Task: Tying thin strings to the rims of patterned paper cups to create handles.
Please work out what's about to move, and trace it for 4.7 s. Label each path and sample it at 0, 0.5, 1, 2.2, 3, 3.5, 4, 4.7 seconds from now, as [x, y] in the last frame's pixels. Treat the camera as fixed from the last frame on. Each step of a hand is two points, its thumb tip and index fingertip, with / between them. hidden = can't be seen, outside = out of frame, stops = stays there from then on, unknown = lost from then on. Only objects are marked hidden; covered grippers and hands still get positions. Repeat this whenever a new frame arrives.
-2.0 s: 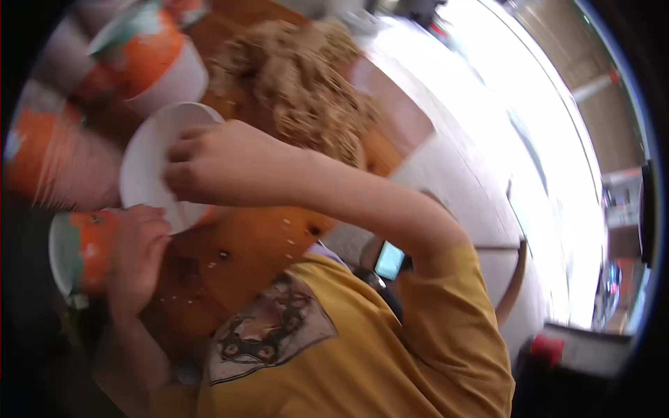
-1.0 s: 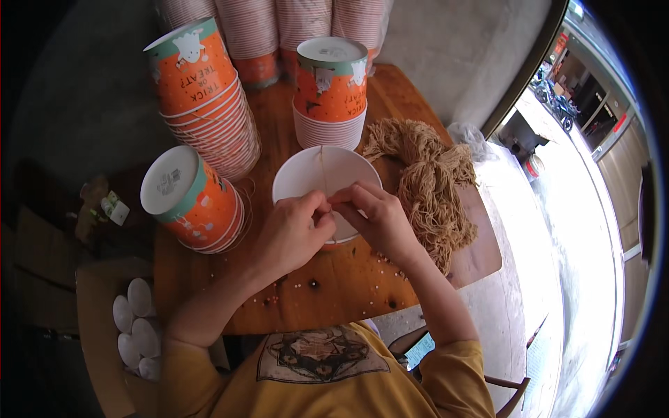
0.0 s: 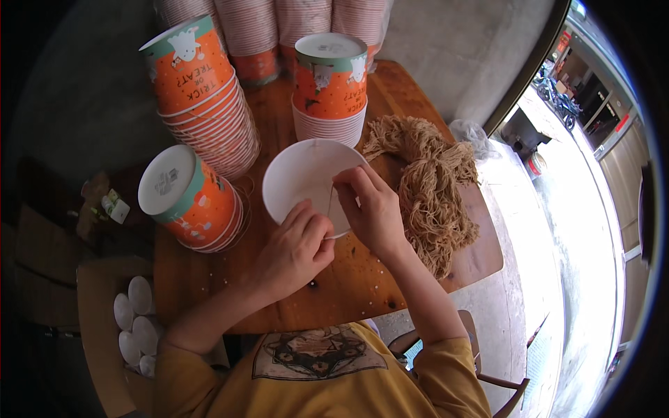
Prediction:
orange patterned paper cup: [314, 188] [294, 257] [167, 176] [184, 191] stops
orange patterned paper cup: [330, 76] [330, 76] [330, 76] [334, 63] [318, 125] [310, 181] [307, 181] [308, 186]
thin tan string: [331, 196] [316, 251] hidden hidden hidden hidden hidden hidden
left hand: [327, 240]/[325, 231] [265, 263]/[266, 255] [81, 233]/[77, 208] [322, 137]/[308, 98] [259, 140]/[257, 114] [325, 230]/[326, 224] [332, 233]/[335, 213] [345, 278]/[349, 268]
right hand: [341, 188]/[343, 181] [354, 261]/[353, 248] [219, 184]/[220, 202] [341, 46]/[351, 32] [442, 212]/[444, 196] [429, 234]/[429, 227] [420, 213]/[424, 211] [349, 264]/[354, 266]

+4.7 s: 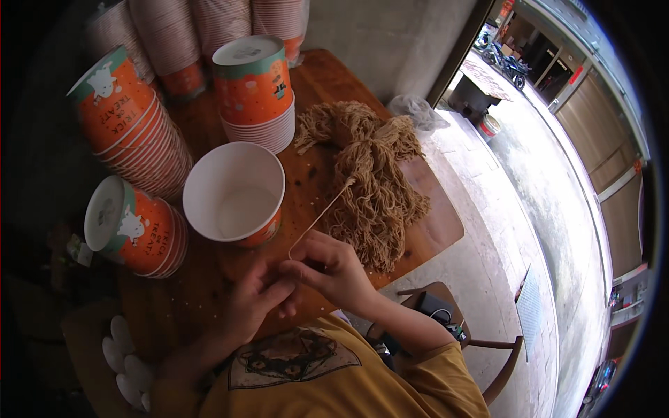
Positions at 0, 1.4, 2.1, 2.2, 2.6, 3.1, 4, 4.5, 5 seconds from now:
orange patterned paper cup: [235, 194] [235, 194] [220, 196] [220, 195] [220, 195] [219, 193] [203, 191] stops
thin tan string: [314, 224] [260, 259] [255, 226] [254, 226] [256, 224] [266, 219] [257, 207] [258, 202] [281, 205]
left hand: [289, 280]/[293, 268] [245, 266]/[240, 249] [238, 227]/[244, 207] [239, 227]/[245, 207] [247, 229]/[252, 207] [256, 220]/[259, 218] [254, 211]/[257, 188] [267, 213]/[273, 210] [269, 207]/[277, 217]
right hand: [287, 265]/[294, 266] [272, 262]/[276, 259] [259, 224]/[269, 222] [258, 225]/[268, 222] [265, 218]/[270, 219] [269, 221]/[275, 220] [262, 208]/[266, 207] [269, 199]/[267, 196] [293, 185]/[288, 184]

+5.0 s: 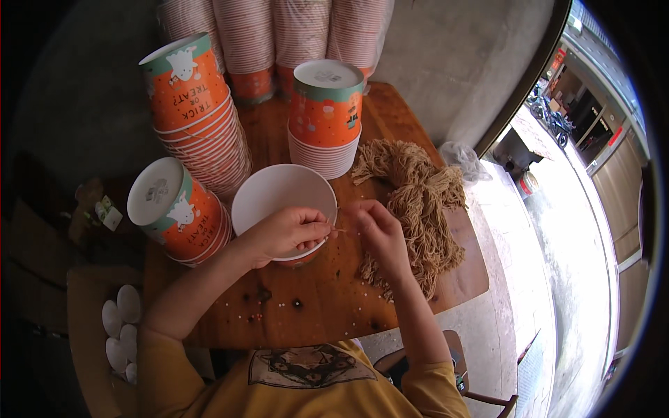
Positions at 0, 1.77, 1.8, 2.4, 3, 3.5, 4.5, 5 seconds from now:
left hand: [327, 228]/[331, 239] [319, 240]/[317, 232] [319, 240]/[316, 231] [319, 235]/[315, 229] [324, 238]/[328, 205] [330, 236]/[328, 204] [325, 240]/[328, 212] [318, 238]/[325, 224]
right hand: [353, 214]/[349, 211] [331, 240]/[338, 235] [331, 239]/[338, 235] [329, 241]/[337, 239] [346, 238]/[353, 226] [347, 244]/[341, 234] [340, 239]/[345, 234] [343, 241]/[344, 242]

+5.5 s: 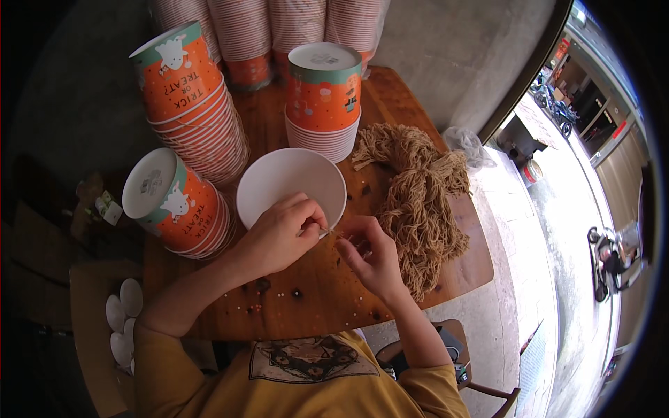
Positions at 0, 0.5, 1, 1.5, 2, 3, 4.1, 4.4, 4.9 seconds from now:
right hand: [339, 243]/[345, 232] [332, 240]/[342, 224] [342, 234]/[341, 229] [338, 237]/[341, 224] [342, 230]/[348, 222] [344, 225]/[342, 228] [334, 230]/[337, 226] [325, 234]/[333, 226] [329, 233]/[338, 228]

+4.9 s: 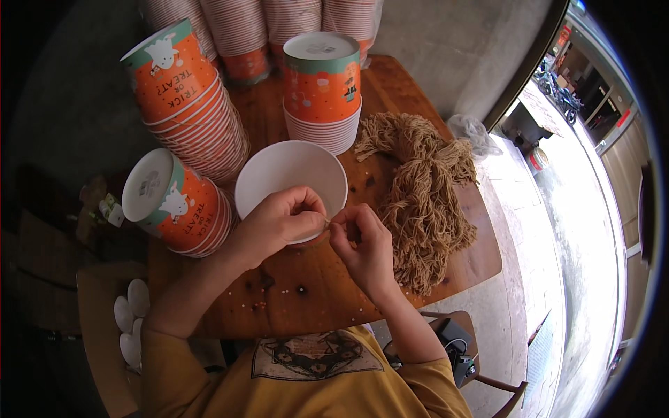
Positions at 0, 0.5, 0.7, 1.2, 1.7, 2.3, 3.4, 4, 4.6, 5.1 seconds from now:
thin tan string: [328, 222] [332, 222] [329, 221] [336, 220] [339, 214] [338, 220] [341, 223] [333, 211] [335, 203] [328, 204]
left hand: [320, 217]/[317, 215] [321, 216]/[317, 213] [321, 212]/[320, 216] [325, 216]/[320, 212] [330, 215]/[325, 207] [329, 213]/[326, 207] [334, 224]/[329, 219] [326, 205]/[327, 198] [322, 203]/[325, 195] [340, 216]/[346, 215]
right hand: [332, 229]/[341, 222] [335, 228]/[343, 222] [334, 228]/[343, 220] [346, 212]/[342, 219] [352, 212]/[348, 218] [341, 219]/[345, 222] [361, 214]/[355, 220] [368, 220]/[368, 213] [351, 216]/[352, 205] [340, 198]/[334, 195]

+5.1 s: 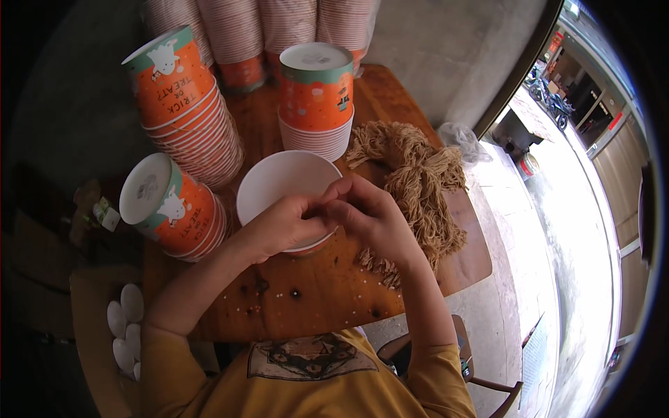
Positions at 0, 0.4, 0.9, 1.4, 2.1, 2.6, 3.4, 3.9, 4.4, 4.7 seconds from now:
thin tan string: [323, 209] [336, 210] [340, 218] [346, 228] [343, 205] [345, 204] [355, 208] [349, 212] [337, 219] [338, 219]
left hand: [334, 221]/[339, 220] [331, 218]/[334, 222] [335, 219]/[336, 218] [334, 224]/[335, 222] [336, 213]/[338, 214] [339, 219]/[340, 219] [343, 215]/[337, 224] [338, 222]/[345, 214] [336, 223]/[342, 206] [336, 225]/[344, 206]
right hand: [335, 202]/[329, 200] [356, 219]/[344, 210] [341, 228]/[345, 220] [360, 245]/[355, 243] [367, 228]/[352, 194] [362, 219]/[353, 187] [352, 232]/[359, 231] [351, 231]/[349, 229] [360, 216]/[358, 211] [347, 226]/[355, 219]

